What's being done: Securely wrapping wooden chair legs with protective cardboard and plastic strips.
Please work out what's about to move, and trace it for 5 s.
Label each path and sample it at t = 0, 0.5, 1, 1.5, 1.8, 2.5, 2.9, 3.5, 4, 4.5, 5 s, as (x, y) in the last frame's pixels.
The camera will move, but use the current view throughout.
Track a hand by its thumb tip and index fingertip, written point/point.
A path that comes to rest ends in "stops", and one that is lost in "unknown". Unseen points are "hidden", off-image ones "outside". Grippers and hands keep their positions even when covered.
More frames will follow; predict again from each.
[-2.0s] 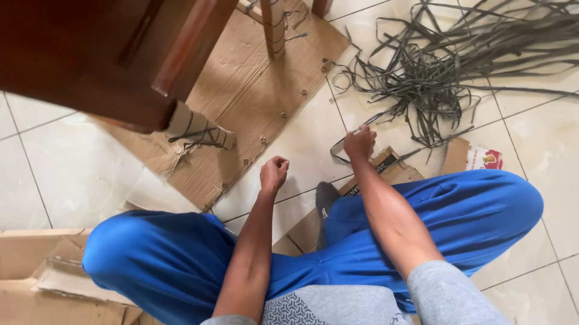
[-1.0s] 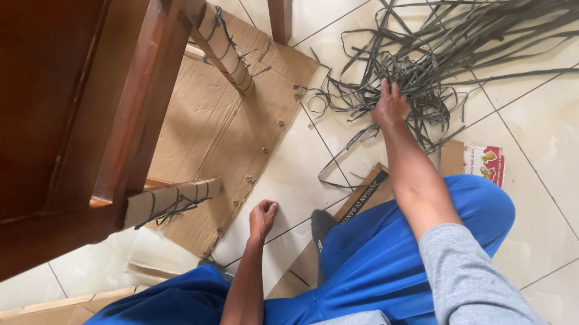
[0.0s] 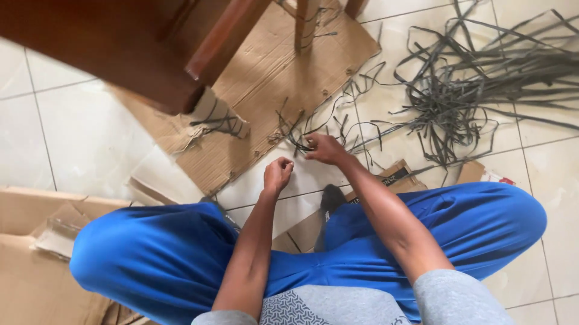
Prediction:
small bunch of black plastic strips: (312, 134) (317, 127) (312, 137) (295, 146) stops
black plastic strip: hidden hidden (282, 135) (259, 152) (238, 147) (201, 137) (214, 145) (221, 158) (231, 160) stops
left hand: (292, 165)/(292, 164) (287, 164)/(288, 163) (286, 139)/(290, 135) (249, 150)/(252, 153) (210, 166)/(213, 166) (203, 157)/(193, 146) (214, 148)/(218, 147) (212, 166)/(214, 160) (227, 166)/(229, 166) (239, 164)/(236, 162) (242, 163)/(239, 161)
right hand: (305, 160)/(305, 140) (309, 143)/(299, 136) (281, 125)/(272, 118) (276, 154)/(279, 155) (273, 119)/(279, 122) (232, 122)/(228, 117) (211, 148)/(209, 140) (242, 152)/(243, 150) (239, 173)/(238, 171) (235, 181)/(236, 181) (233, 176)/(237, 175)

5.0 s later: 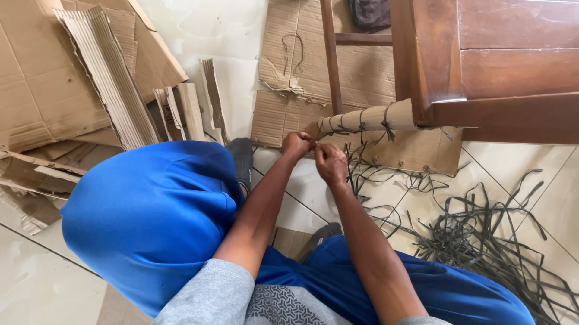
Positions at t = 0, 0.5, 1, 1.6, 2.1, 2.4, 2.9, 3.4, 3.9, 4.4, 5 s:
black plastic strip: (321, 135) (319, 132) (317, 130) (316, 127) (318, 128) (319, 129) (317, 131) (318, 129) (317, 123) (309, 124) (309, 123)
left hand: (315, 145)/(312, 140) (313, 145)/(314, 142) (312, 134)/(311, 133) (311, 123)/(314, 128) (317, 131)/(318, 131) (308, 134)/(313, 128) (306, 132)/(306, 133) (304, 126)/(305, 128) (301, 126)/(307, 124) (302, 131)/(301, 133) (307, 122)/(307, 124)
right hand: (317, 149)/(317, 151) (318, 133)/(323, 134) (319, 139)/(316, 135) (316, 136)/(317, 136) (317, 134)/(320, 132) (315, 139)/(317, 135) (322, 140)/(326, 139) (330, 139)/(332, 138) (320, 135)/(321, 131) (309, 134)/(311, 129) (307, 128)/(309, 125)

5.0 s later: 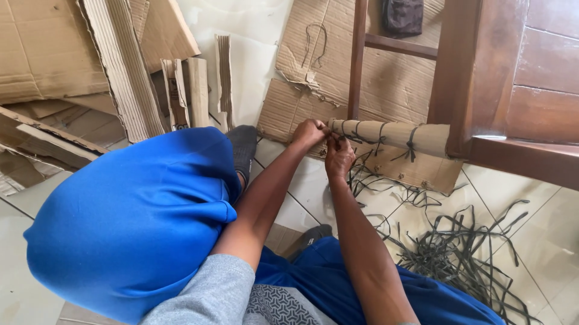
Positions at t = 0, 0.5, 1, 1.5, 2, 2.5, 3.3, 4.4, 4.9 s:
wooden chair: (498, 81) (498, 81) (498, 81) (498, 81) (498, 81) (498, 81) (498, 81) (524, 124) (528, 109)
black plastic strip: (330, 131) (330, 129) (330, 129) (330, 132) (328, 132) (327, 134) (425, 187) stops
left hand: (330, 131)/(328, 132) (329, 130)/(329, 130) (327, 131)/(327, 133) (325, 138)/(328, 134) (323, 134)/(326, 133) (324, 134)/(325, 134) (323, 140)/(324, 137) (566, 29)/(550, 1) (516, 17)/outside
right hand: (331, 137)/(333, 134) (331, 135)/(330, 137) (331, 138)/(332, 135) (330, 140)/(332, 136) (330, 142)/(331, 144) (331, 143)/(333, 148) (348, 180)/(357, 174) (532, 180)/(527, 173) (525, 163)/(525, 164)

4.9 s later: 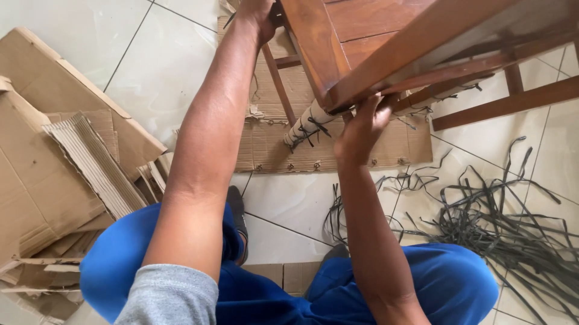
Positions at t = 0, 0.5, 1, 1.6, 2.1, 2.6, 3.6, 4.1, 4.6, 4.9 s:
wooden chair: (380, 41) (361, 28) (350, 25) (349, 46) stops
narrow folded cardboard strip: (190, 144) (190, 144) (190, 144) (190, 144) (190, 144) (193, 140) (297, 163) (276, 135) (274, 109) (273, 105)
left hand: (272, 2)/outside outside (289, 13)/(242, 25) (329, 90)/(286, 61) (240, 160)/(231, 151) (216, 173)/(213, 170) (285, 157)/(274, 138) (274, 148)/(266, 141) (262, 117)/(253, 115) (259, 106)/(249, 106)
right hand: (378, 88)/(396, 86) (389, 64)/(395, 58) (425, 50)/(418, 49) (440, 78)/(433, 75) (318, 161)/(317, 161) (281, 179)/(281, 175) (310, 158)/(296, 168) (304, 167)/(306, 156) (313, 130)/(313, 117) (314, 117)/(311, 107)

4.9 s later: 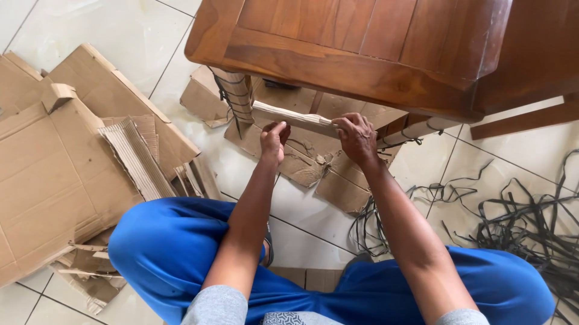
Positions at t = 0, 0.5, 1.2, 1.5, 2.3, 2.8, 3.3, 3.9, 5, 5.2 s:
black plastic strip: hidden hidden hidden hidden (382, 207) (384, 199) (366, 198) (363, 184) (363, 179) (363, 178)
narrow folded cardboard strip: (299, 120) (311, 116) (315, 127) (317, 139) (322, 132) stops
left hand: (285, 122)/(275, 122) (290, 126)/(291, 107) (294, 134)/(293, 126) (297, 145)/(296, 135) (350, 176)/(360, 173) (351, 187)/(356, 186) (372, 181)/(371, 183) (368, 164)/(366, 165) (363, 158)/(361, 159) (364, 157)/(363, 157)
right hand: (338, 131)/(334, 121) (332, 132)/(331, 117) (336, 138)/(336, 132) (337, 147)/(338, 141) (391, 198)/(390, 191) (391, 187)/(389, 180) (388, 167)/(386, 159) (364, 188)/(361, 182) (368, 170)/(366, 164) (366, 167)/(365, 167)

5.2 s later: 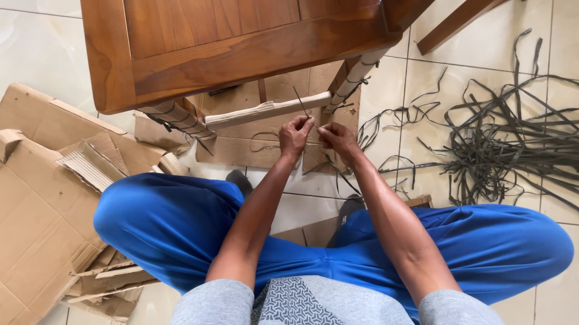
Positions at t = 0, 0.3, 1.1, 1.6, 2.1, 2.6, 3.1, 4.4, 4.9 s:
black plastic strip: (320, 141) (322, 128) (313, 112) (310, 116) (313, 109) (309, 106) (311, 106) stops
left hand: (314, 120)/(313, 120) (309, 110)/(312, 101) (312, 106)/(312, 100) (315, 98)/(309, 105) (312, 102)/(312, 106) (313, 106)/(314, 103) (314, 100)/(309, 102) (318, 90)/(303, 104) (314, 92)/(314, 92)
right hand: (320, 129)/(320, 129) (330, 137)/(334, 141) (321, 100)/(318, 102) (318, 98)/(314, 105) (323, 95)/(320, 101) (318, 95)/(315, 100) (323, 90)/(315, 99) (317, 113)/(314, 114) (316, 115)/(316, 112)

